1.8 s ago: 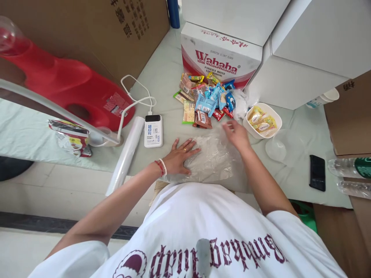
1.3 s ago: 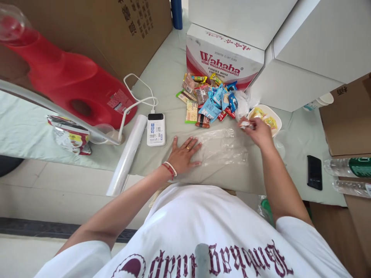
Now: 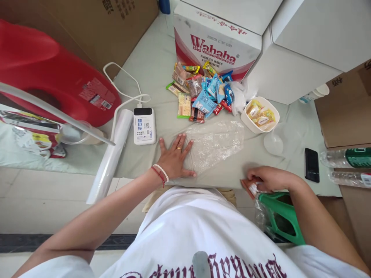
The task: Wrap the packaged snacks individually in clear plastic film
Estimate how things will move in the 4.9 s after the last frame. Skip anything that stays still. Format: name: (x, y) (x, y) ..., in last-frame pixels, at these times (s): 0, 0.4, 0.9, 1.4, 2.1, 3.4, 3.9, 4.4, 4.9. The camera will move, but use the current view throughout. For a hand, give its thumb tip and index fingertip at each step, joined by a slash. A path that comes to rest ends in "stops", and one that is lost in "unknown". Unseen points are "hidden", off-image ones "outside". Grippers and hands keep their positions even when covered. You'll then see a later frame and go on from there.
brown snack packet: (250, 187) (208, 135) (220, 158) (217, 150) (217, 150) (222, 148) (225, 151) (227, 140) (270, 108)
clear plastic film sheet: (213, 144) (216, 157) (206, 155) (216, 158) (219, 145) (228, 149) (228, 152) (227, 140) (271, 108)
left hand: (196, 172)/(193, 142) (196, 172)/(192, 142) (190, 158)/(187, 137) (189, 175)/(191, 170) (195, 139)/(189, 130) (217, 147)/(220, 145) (216, 147)/(214, 137) (228, 160)/(231, 153) (201, 163)/(204, 156)
right hand: (262, 186)/(255, 183) (217, 139)/(210, 130) (226, 160)/(220, 151) (234, 180)/(231, 172) (229, 135)/(222, 125) (236, 148)/(239, 146) (235, 158)/(236, 157) (228, 153)/(225, 143) (270, 106)/(271, 106)

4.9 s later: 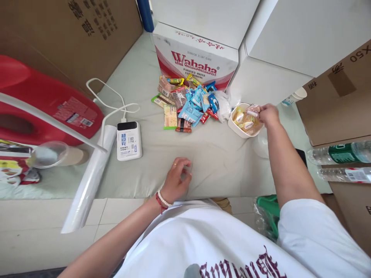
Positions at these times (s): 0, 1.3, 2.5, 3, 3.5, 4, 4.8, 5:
clear plastic film sheet: hidden (224, 110) (204, 157) (207, 155) (210, 157) (213, 160) (195, 156) (198, 156)
left hand: (190, 174)/(192, 166) (174, 176)/(178, 176) (203, 158)/(203, 161) (187, 161)/(185, 165) (190, 152)/(190, 152) (206, 156)/(206, 159) (178, 141)/(175, 146) (182, 144)/(179, 147)
right hand: (255, 111)/(256, 111) (228, 104)/(227, 106) (205, 161)/(206, 160) (218, 151)/(222, 152) (217, 159)/(219, 159) (224, 151)/(219, 152) (219, 167)/(222, 171) (216, 157)/(215, 156)

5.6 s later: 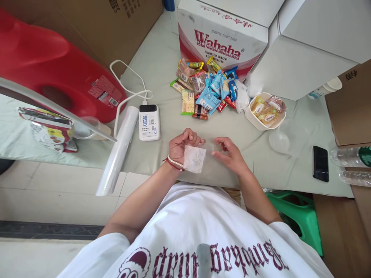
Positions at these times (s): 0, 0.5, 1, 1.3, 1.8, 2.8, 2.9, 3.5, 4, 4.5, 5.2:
clear plastic film sheet: (195, 158) (213, 150) (220, 154) (219, 154) (217, 156) (219, 169) (219, 169) (218, 154) (216, 159) (220, 160) (223, 167)
left hand: (189, 130)/(189, 141) (193, 144)/(187, 150) (225, 158)/(220, 163) (222, 157)/(219, 166) (213, 156)/(211, 159) (222, 154)/(218, 156) (222, 155)/(218, 156) (215, 152)/(211, 152) (207, 147)/(200, 146) (221, 153)/(221, 156) (221, 153)/(218, 154)
right hand: (213, 150)/(214, 146) (228, 150)/(231, 153) (227, 163)/(224, 165) (230, 160)/(228, 164) (223, 155)/(221, 158) (220, 158)/(217, 161) (219, 158)/(216, 161) (228, 154)/(225, 157) (222, 155)/(223, 158) (221, 157)/(219, 159) (222, 156)/(220, 158)

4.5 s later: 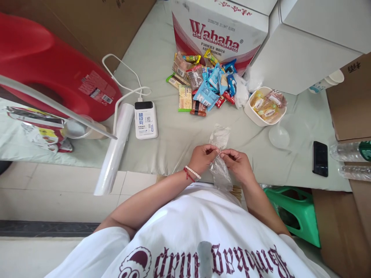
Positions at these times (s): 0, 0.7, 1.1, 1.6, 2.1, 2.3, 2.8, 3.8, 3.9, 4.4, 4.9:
clear plastic film sheet: (220, 157) (222, 164) (220, 163) (223, 167) (219, 162) (219, 162) (219, 159) (213, 127) (213, 123) (217, 134) (216, 131)
left hand: (221, 150)/(220, 153) (220, 150)/(217, 151) (220, 150)/(218, 151) (210, 141)/(207, 148) (211, 139)/(209, 139) (214, 141)/(211, 143) (215, 138)/(211, 144) (189, 99)/(188, 108) (194, 104)/(192, 113) (207, 124)/(203, 128) (204, 118)/(198, 125)
right hand: (220, 154)/(218, 156) (221, 153)/(219, 155) (220, 152)/(220, 154) (223, 153)/(223, 156) (226, 147)/(223, 148) (218, 135)/(216, 138) (217, 135)/(218, 140) (226, 122)/(227, 121) (229, 120)/(230, 119) (229, 119)/(228, 120) (227, 129)/(229, 130)

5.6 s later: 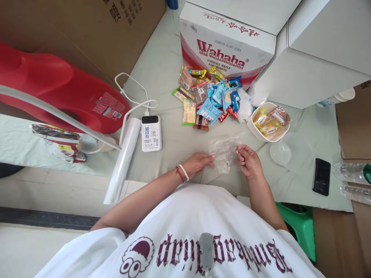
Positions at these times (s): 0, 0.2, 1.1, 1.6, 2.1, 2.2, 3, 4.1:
clear plastic film sheet: (224, 153) (226, 154) (233, 157) (228, 149) (218, 157) (220, 154) (213, 155) (216, 153)
left hand: (217, 156)/(213, 162) (224, 159)/(216, 167) (222, 154)/(210, 158) (224, 163)/(211, 162) (206, 157)/(195, 160) (208, 160)/(195, 162) (197, 148)/(193, 151) (192, 146)/(192, 140)
right hand: (237, 147)/(239, 149) (241, 147)/(243, 148) (247, 156)/(247, 154) (221, 158)/(217, 161) (232, 158)/(232, 162) (230, 156)/(227, 162) (230, 162)/(233, 164) (238, 122)/(238, 118)

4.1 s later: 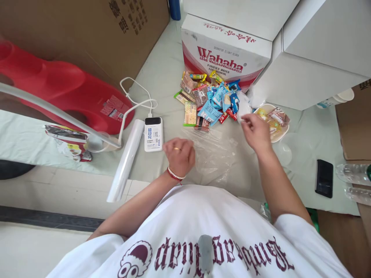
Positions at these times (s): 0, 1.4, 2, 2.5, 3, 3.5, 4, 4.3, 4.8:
clear plastic film sheet: (216, 153) (206, 153) (208, 151) (208, 152) (208, 149) (212, 153) (230, 151) (270, 117) (267, 117)
light blue snack packet: (209, 113) (209, 113) (205, 152) (203, 150) (201, 148) (206, 149) (230, 150) (270, 117) (267, 117)
left hand: (192, 147)/(193, 141) (181, 154)/(183, 156) (196, 167)/(196, 153) (189, 142)/(185, 147) (196, 142)/(200, 144) (205, 149)/(197, 139) (223, 174)/(233, 153) (206, 168)/(211, 154) (177, 173)/(179, 168)
right hand: (237, 123)/(237, 119) (226, 157)/(224, 159) (203, 132)/(201, 123) (206, 134)/(202, 133) (205, 158)/(195, 155) (224, 157)/(224, 153) (237, 149)/(235, 143) (280, 111)/(280, 102) (253, 108)/(250, 104)

